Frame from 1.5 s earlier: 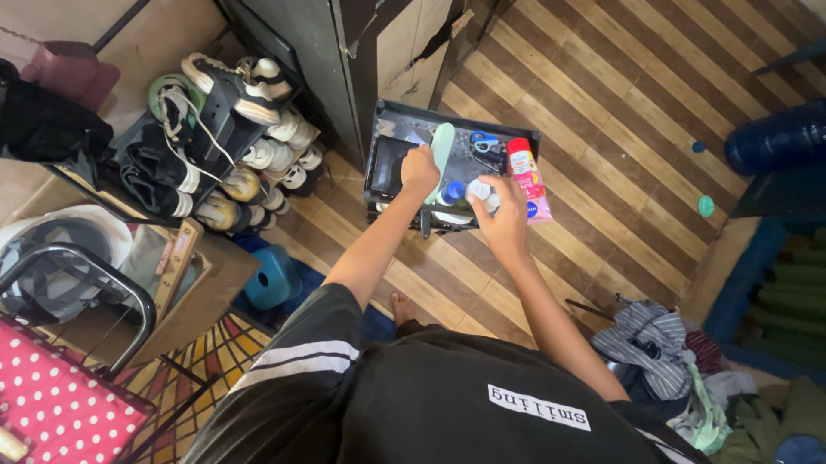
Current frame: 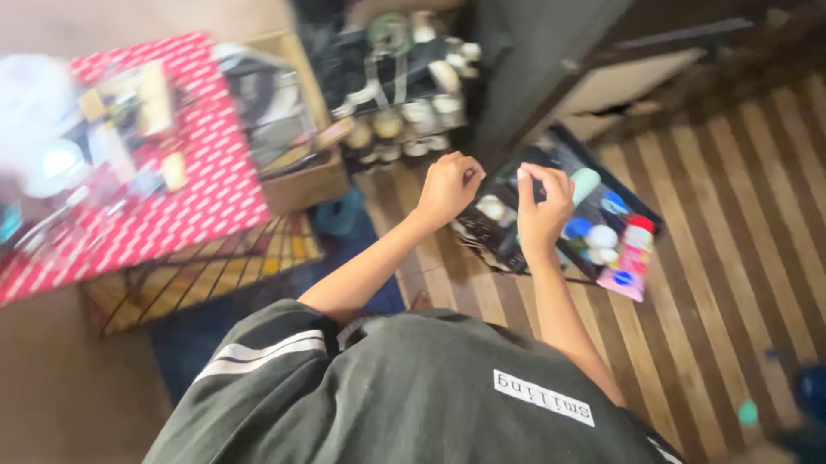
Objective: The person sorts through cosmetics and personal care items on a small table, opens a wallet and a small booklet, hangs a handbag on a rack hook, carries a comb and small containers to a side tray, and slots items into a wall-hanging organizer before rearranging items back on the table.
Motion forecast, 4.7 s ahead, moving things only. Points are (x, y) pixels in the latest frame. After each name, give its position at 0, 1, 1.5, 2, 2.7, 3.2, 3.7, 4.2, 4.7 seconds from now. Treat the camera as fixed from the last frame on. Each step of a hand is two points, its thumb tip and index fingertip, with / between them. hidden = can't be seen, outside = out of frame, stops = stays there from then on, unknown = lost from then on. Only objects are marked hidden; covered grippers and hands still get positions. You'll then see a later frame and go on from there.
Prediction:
small round black jar: hidden (174, 177) (122, 209) outside (48, 261) (57, 260) stops
red dropper bottle with white collar: hidden (76, 187) (76, 187) (76, 187) (69, 190) (81, 184) (126, 215) (392, 220) (595, 174)
small pink bottle with white cap: hidden (115, 203) (115, 203) (115, 203) (115, 203) (114, 200) (165, 231) (407, 245) (662, 234)
left hand: (479, 176)/(477, 175) (76, 224)/(61, 216) (104, 227)/(45, 202) outside (39, 273)/outside outside (134, 234)/(160, 199) (385, 247)/(407, 226) (595, 195)/(600, 169)
right hand: (522, 173)/(525, 171) (145, 199)/(135, 167) (88, 227)/(91, 200) (29, 184)/(26, 170) (65, 204)/(71, 170) (76, 186)/(75, 171) (122, 213)/(123, 200) (403, 243)/(410, 221) (666, 234)/(676, 223)

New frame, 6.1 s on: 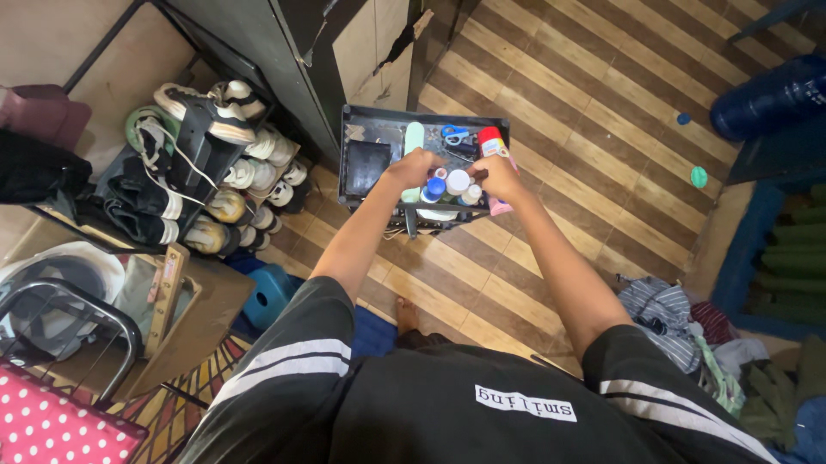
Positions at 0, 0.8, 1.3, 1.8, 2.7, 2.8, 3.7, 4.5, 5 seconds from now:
bunch of dark hair ties: hidden hidden hidden hidden (40, 298) (40, 299) (16, 329) (16, 416) outside
left hand: (430, 174)/(445, 161) (287, 251)/(298, 267) outside outside outside outside outside outside outside
right hand: (484, 184)/(463, 174) (324, 215)/(318, 203) (23, 387)/(16, 377) outside outside outside outside (3, 427)/(8, 415) outside

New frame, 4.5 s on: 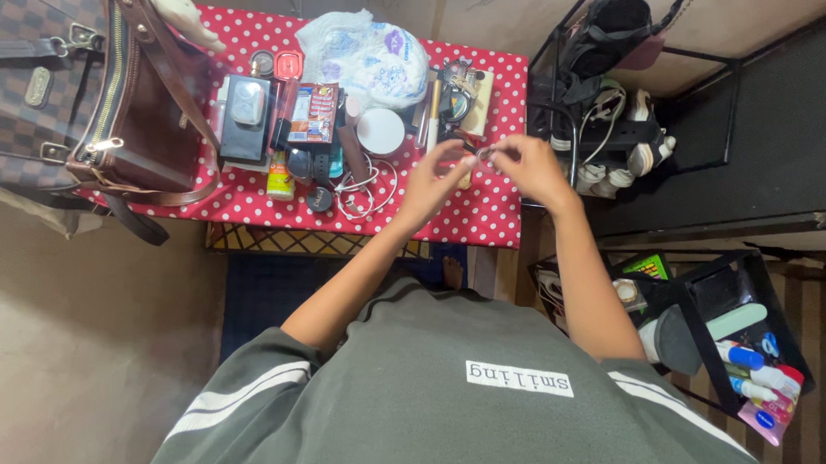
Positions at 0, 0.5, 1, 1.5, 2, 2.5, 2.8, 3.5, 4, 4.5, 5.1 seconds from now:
bunch of dark hair ties: (481, 155) (534, 159) (714, 102) (807, 53) (812, 32) outside outside outside outside outside (813, 15)
black hair tie: hidden hidden (705, 101) outside outside outside stops
thin pale hair tie: hidden hidden hidden hidden hidden hidden (792, 7) outside outside hidden hidden
thin brownish hair tie: hidden hidden hidden hidden hidden hidden hidden hidden hidden (818, 16) outside
left hand: (469, 161)/(464, 146) (511, 148)/(517, 149) (654, 99)/(655, 105) (742, 53)/(746, 53) (734, 38)/(737, 40) (774, 7)/(786, 0) (788, 5)/outside (763, 21)/(766, 13) (773, 9)/(779, 6) (755, 22)/(759, 23) (741, 21)/(745, 23)
right hand: (497, 159)/(495, 154) (543, 166)/(542, 155) (688, 110)/(686, 102) outside outside outside (812, 12)/(802, 1) outside outside (813, 12)/(800, 12) outside

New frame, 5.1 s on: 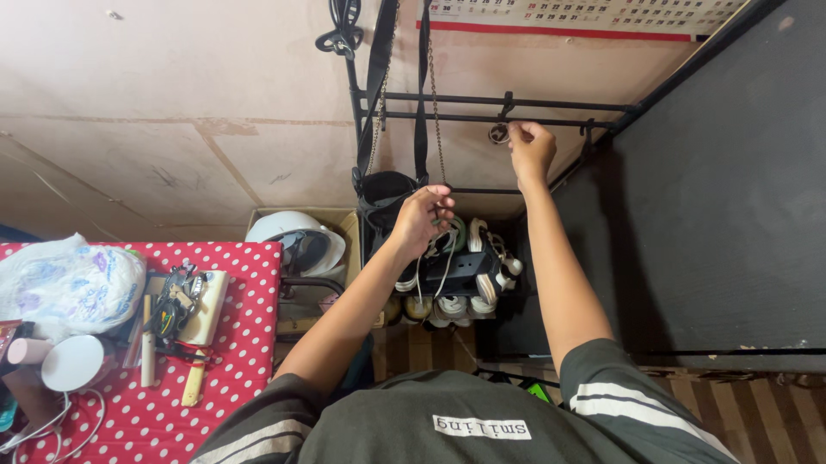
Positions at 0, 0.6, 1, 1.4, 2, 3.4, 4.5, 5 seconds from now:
bunch of dark hair ties: (435, 213) (475, 191) (507, 130) (506, 135) (506, 115) stops
red cord with black end: (191, 356) (191, 356) (191, 356) (191, 356) hidden (162, 356) (253, 312) (492, 183)
left hand: (438, 192)/(444, 191) (468, 176)/(474, 169) (498, 131)/(497, 128) (495, 135)/(493, 128) (363, 231)/(360, 223) (143, 383)/(133, 381) (245, 318)/(254, 306) (476, 166)/(483, 171)
right hand: (510, 125)/(510, 128) (487, 184)/(479, 180) (517, 128)/(519, 125) (517, 139)/(522, 132) (362, 215)/(360, 204) (180, 345)/(191, 338) (276, 306)/(272, 299) (517, 169)/(517, 165)

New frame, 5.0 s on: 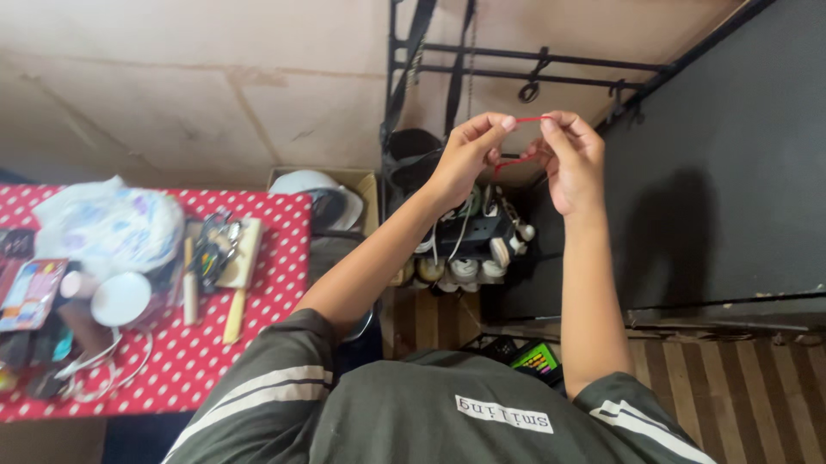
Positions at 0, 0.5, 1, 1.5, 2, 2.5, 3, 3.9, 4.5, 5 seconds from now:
red cord with black end: (523, 139) (523, 122) (509, 104) (501, 108) stops
cream rectangular box: (241, 253) (241, 253) (241, 253) (241, 253) (234, 246) (228, 263) (234, 266) (299, 293) (522, 417) (612, 400)
left hand: (508, 122)/(513, 128) (513, 89)/(517, 91) (496, 113)/(495, 109) (377, 192)/(374, 187) (211, 310)/(195, 304) (225, 304)/(208, 296) (235, 304)/(219, 301) (267, 305)/(261, 294) (514, 388)/(515, 365) (606, 409)/(592, 396)
right hand: (548, 126)/(547, 122) (541, 88)/(540, 88) (532, 115)/(538, 105) (369, 163)/(371, 156) (259, 239)/(228, 203) (269, 256)/(243, 219) (274, 261)/(253, 225) (330, 310)/(336, 272) (497, 448)/(532, 425) (591, 414)/(606, 411)

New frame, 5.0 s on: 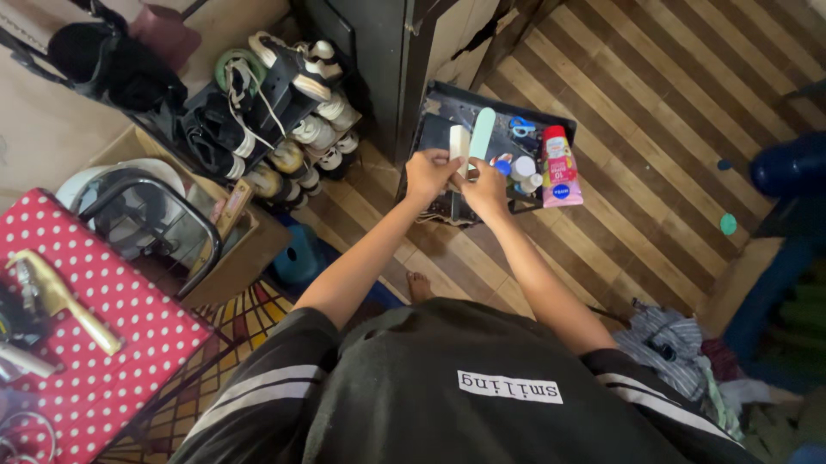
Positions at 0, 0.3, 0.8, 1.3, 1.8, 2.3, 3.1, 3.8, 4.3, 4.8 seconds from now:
cream rectangular box: (460, 148) (459, 126) (458, 125) (465, 125) (463, 128) (478, 146) (478, 146) (478, 146) (478, 146) hidden
cream plastic comb: (65, 302) (65, 302) (65, 302) (65, 302) (65, 302) (65, 302) (65, 302) (94, 279) (24, 328) outside
left hand: (460, 160)/(449, 159) (460, 138)/(450, 136) (462, 140)/(450, 143) (470, 141)/(453, 143) (470, 145)/(452, 144) (457, 127)/(447, 130) (59, 355)/(44, 354) (14, 390)/(0, 388) (24, 343)/(18, 334) outside
right hand: (451, 173)/(465, 161) (446, 176)/(460, 151) (449, 187)/(460, 161) (450, 187)/(460, 161) (453, 186)/(461, 160) (450, 174)/(455, 155) (110, 271)/(111, 255) (105, 292)/(104, 270) (83, 338)/(68, 329) (65, 270)/(21, 269)

